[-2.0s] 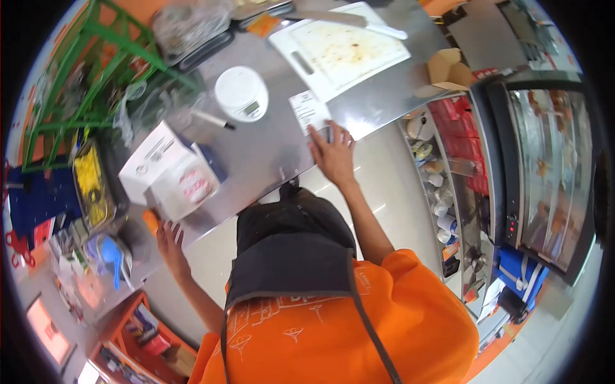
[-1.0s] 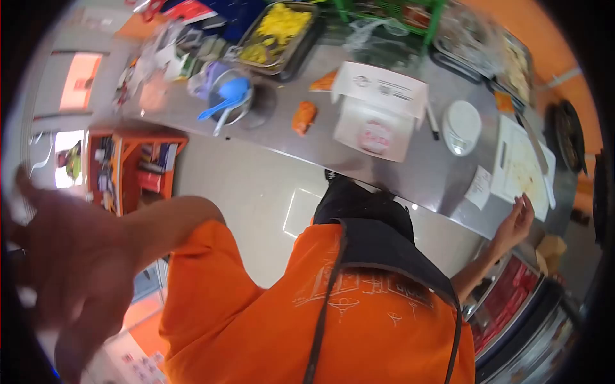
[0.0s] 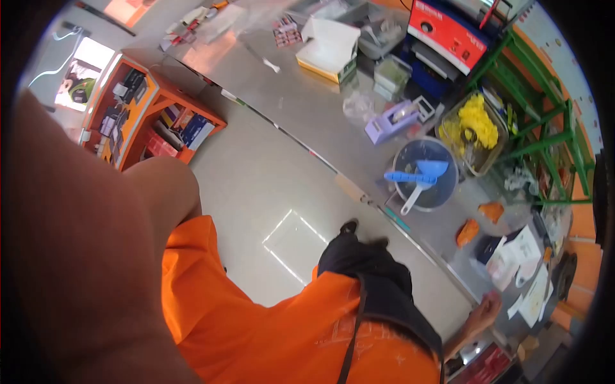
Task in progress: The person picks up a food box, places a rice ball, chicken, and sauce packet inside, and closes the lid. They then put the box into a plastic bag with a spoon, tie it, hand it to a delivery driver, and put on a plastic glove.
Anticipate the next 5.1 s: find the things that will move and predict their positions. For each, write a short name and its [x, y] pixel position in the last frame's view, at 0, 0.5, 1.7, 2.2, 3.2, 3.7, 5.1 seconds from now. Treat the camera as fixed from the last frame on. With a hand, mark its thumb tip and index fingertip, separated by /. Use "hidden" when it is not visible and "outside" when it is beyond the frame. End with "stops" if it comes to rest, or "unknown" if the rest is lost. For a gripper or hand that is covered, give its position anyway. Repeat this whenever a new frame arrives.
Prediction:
right hand: [490, 295]/[493, 290] [478, 296]/[482, 292] [449, 321]/[451, 318] [370, 336]/[369, 337] [396, 377]/[395, 375] [436, 380]/[435, 378] [497, 367]/[496, 366]

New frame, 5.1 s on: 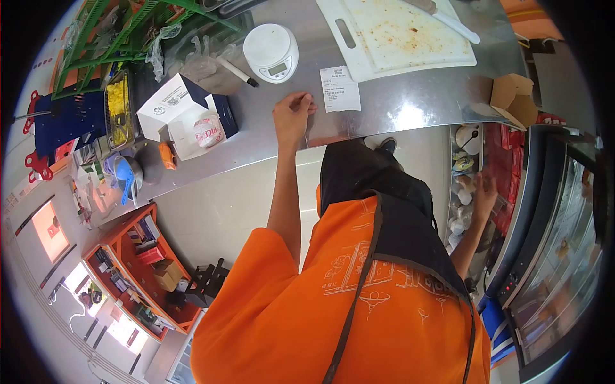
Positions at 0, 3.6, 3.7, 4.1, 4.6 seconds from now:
clear plastic glove: [200, 60] [200, 60] [200, 60] [200, 60] [216, 55]

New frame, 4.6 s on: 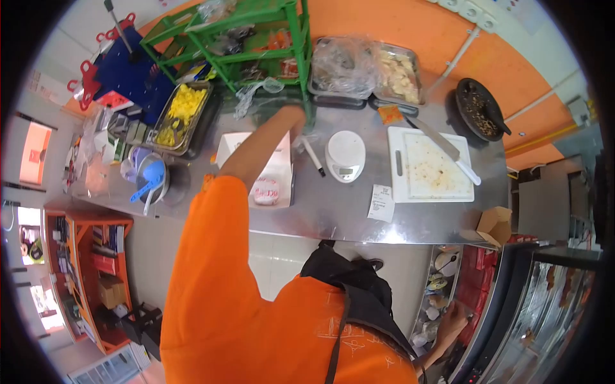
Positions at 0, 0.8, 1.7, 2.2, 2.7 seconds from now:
clear plastic glove: [299, 132] [341, 226] [324, 219] [316, 236] [311, 243]
left hand: [285, 134]/[288, 127] [332, 229]/[330, 217] [315, 216]/[334, 214] [311, 226]/[329, 230] [290, 234]/[313, 225]
right hand: [454, 304]/[454, 303] [360, 241]/[363, 232] [317, 252]/[326, 252] [316, 265]/[325, 261] [309, 273]/[317, 274]

